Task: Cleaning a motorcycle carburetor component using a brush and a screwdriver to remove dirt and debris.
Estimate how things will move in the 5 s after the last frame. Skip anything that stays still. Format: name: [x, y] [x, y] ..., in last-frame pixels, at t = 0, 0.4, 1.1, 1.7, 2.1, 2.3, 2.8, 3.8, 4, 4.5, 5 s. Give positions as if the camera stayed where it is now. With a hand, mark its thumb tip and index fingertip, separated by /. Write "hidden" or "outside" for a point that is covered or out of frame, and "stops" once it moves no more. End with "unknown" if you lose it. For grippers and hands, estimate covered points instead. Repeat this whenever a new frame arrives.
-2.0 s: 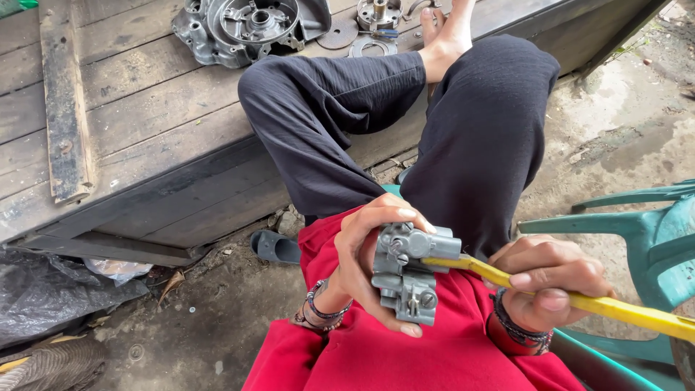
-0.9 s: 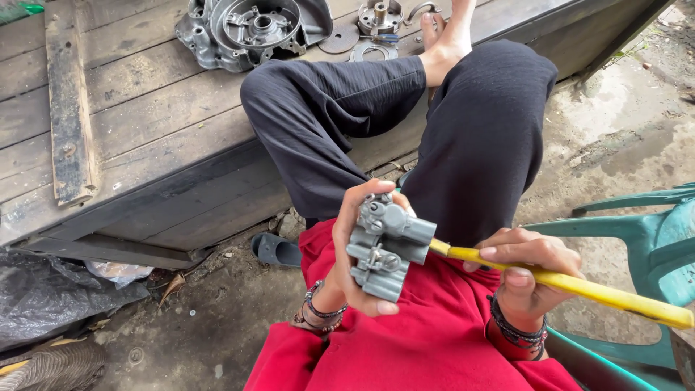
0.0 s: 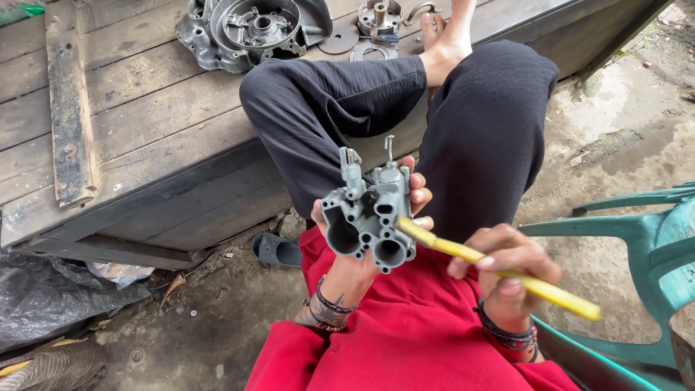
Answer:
gray metal carburetor: [367, 213] [375, 194] [374, 212] [376, 196] [360, 188] [368, 190] [384, 187] [386, 192] [388, 190] [376, 189] [395, 187]
yellow-handled brush: [497, 267] [433, 269] [442, 239] [430, 247] [419, 247] [436, 224] [441, 205] [460, 213] [474, 206] [454, 238] [455, 231]
left hand: [318, 204]/[409, 163] [324, 204]/[398, 149] [334, 207]/[366, 152] [333, 181]/[370, 165] [318, 181]/[357, 159] [321, 180]/[364, 162] [333, 178]/[376, 155] [333, 176]/[380, 160] [334, 178]/[379, 160] [323, 174]/[358, 145] [327, 193]/[370, 145]
right hand: [513, 279]/[482, 265] [434, 289]/[434, 257] [442, 250]/[437, 222] [425, 245]/[417, 221] [409, 238]/[394, 218] [422, 215]/[408, 202] [434, 205]/[431, 182] [443, 218]/[423, 218] [451, 215]/[432, 213] [441, 237]/[445, 220] [449, 239]/[480, 215]

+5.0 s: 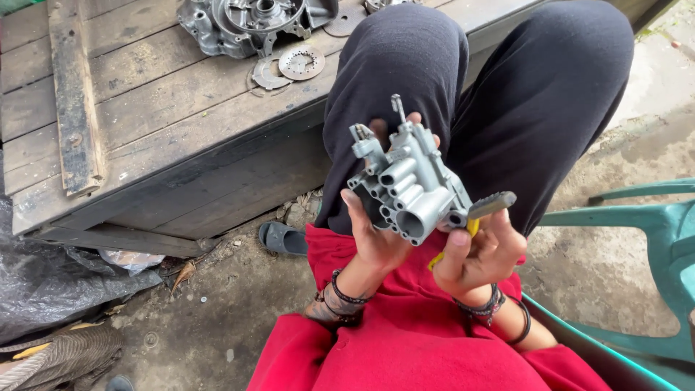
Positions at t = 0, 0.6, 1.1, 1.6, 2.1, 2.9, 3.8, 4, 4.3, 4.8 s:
gray metal carburetor: [407, 182] [388, 183] [381, 177] [380, 175] [384, 178] stops
yellow-handled brush: [469, 228] [464, 224] [444, 245] [444, 243] [449, 237] [452, 225] [454, 241] [455, 237] [447, 232] [442, 226]
left hand: [335, 188]/[381, 138] [396, 239]/[395, 138] [386, 237]/[377, 132] [382, 230]/[374, 132] [392, 234]/[376, 134] [390, 229]/[374, 132] [393, 228]/[375, 134] [391, 227]/[374, 134] [393, 225]/[374, 132] [400, 229]/[378, 136]
right hand: [463, 237]/[497, 212] [451, 225]/[446, 202] [435, 232]/[420, 221] [433, 229]/[421, 218] [437, 222]/[426, 210] [440, 217]/[425, 207] [439, 231]/[422, 224] [439, 228]/[421, 224] [438, 224]/[424, 212] [438, 225]/[436, 211]

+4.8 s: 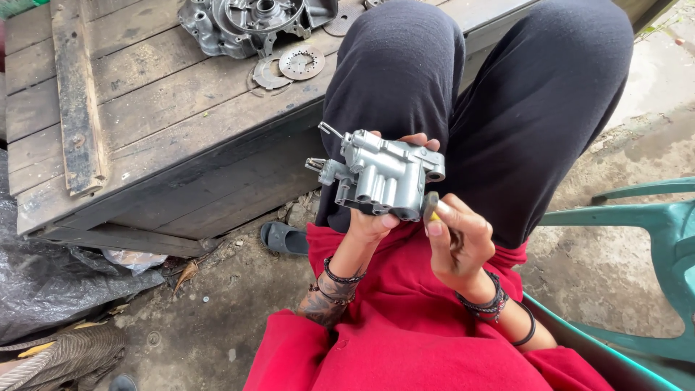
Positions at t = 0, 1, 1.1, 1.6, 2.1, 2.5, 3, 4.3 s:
gray metal carburetor: [384, 174] [394, 186] [400, 189] [407, 189] [407, 190] [409, 191] [417, 200] [393, 192]
yellow-handled brush: [442, 224] [472, 216] [481, 228] [513, 219] [518, 235] [529, 236] [543, 241] [488, 220]
left hand: [400, 228]/[377, 134] [409, 226]/[385, 135] [413, 227]/[392, 139] [421, 227]/[410, 156] [420, 229]/[410, 159] [427, 233]/[412, 161] [433, 240]/[423, 168] [404, 232]/[391, 158]
right hand: [438, 223]/[435, 208] [458, 207]/[446, 192] [463, 218]/[447, 207] [485, 218]/[457, 201] [487, 228]/[454, 220] [497, 232]/[455, 219] [507, 238]/[461, 222] [458, 215]/[434, 198]

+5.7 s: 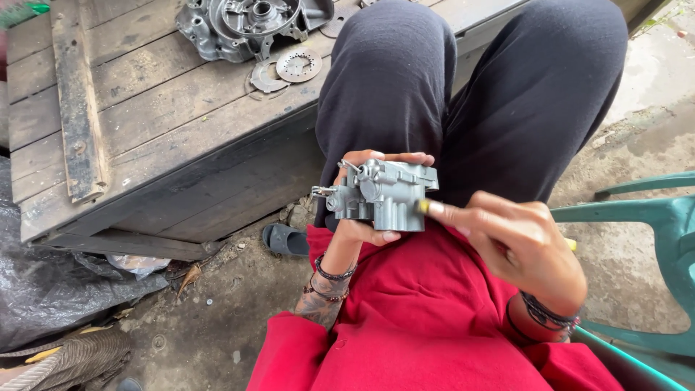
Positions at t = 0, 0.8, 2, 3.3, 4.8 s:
gray metal carburetor: [383, 194] [406, 203] [365, 190] [368, 191] hidden
yellow-handled brush: [494, 224] [531, 239] [445, 225] [454, 180] hidden
left hand: [397, 233]/[378, 160] [438, 227]/[399, 183] [386, 215]/[345, 169] [374, 217]/[365, 159] outside
right hand: [463, 219]/[433, 204] [493, 225]/[459, 204] [436, 222]/[413, 203] [423, 185]/[409, 189] unknown

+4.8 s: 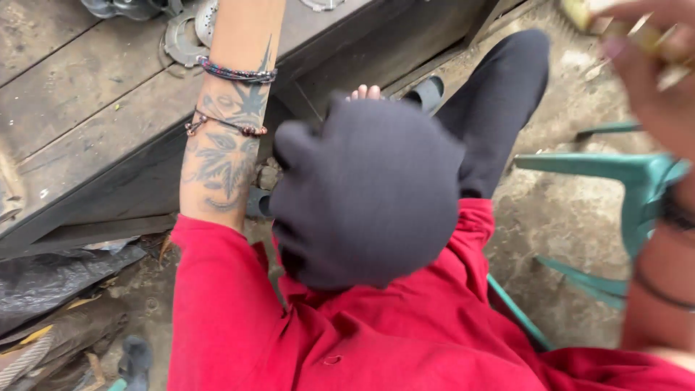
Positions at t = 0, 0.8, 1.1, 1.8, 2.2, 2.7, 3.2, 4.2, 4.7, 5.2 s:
yellow-handled brush: hidden [473, 125] [509, 153] [474, 16] [421, 11] [337, 40] [343, 54] [348, 65] [365, 55] [358, 72]
left hand: [313, 36]/outside [320, 101]/[313, 67] [326, 99]/[310, 68] [318, 108]/[315, 67] [313, 112]/[316, 74] [318, 103]/[310, 76] [317, 100]/[307, 62] [334, 114]/[311, 62] [330, 108]/[301, 65] [326, 107]/[307, 65]

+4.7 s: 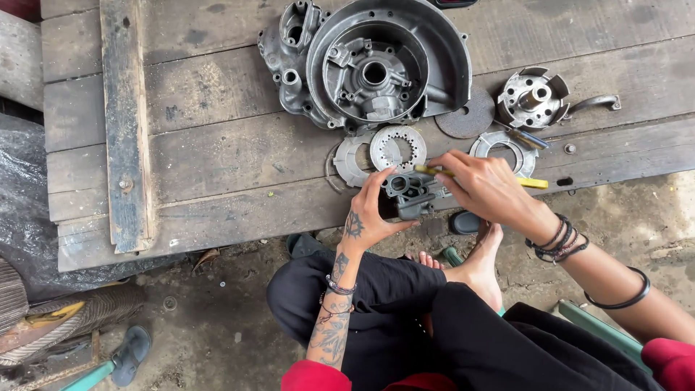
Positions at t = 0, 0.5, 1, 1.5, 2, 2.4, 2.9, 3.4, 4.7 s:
yellow-handled brush: [480, 176] [467, 198] [469, 191] [472, 185] [468, 190] [473, 191] [471, 195] [473, 193] [506, 183]
right hand: [440, 178]/[437, 171] [427, 199]/[423, 196] [427, 192]/[423, 187] [429, 191]/[427, 187] [426, 192]/[426, 189] [431, 190]/[429, 185] [430, 198]/[430, 192] [431, 197]/[429, 193] [452, 195]/[454, 190]

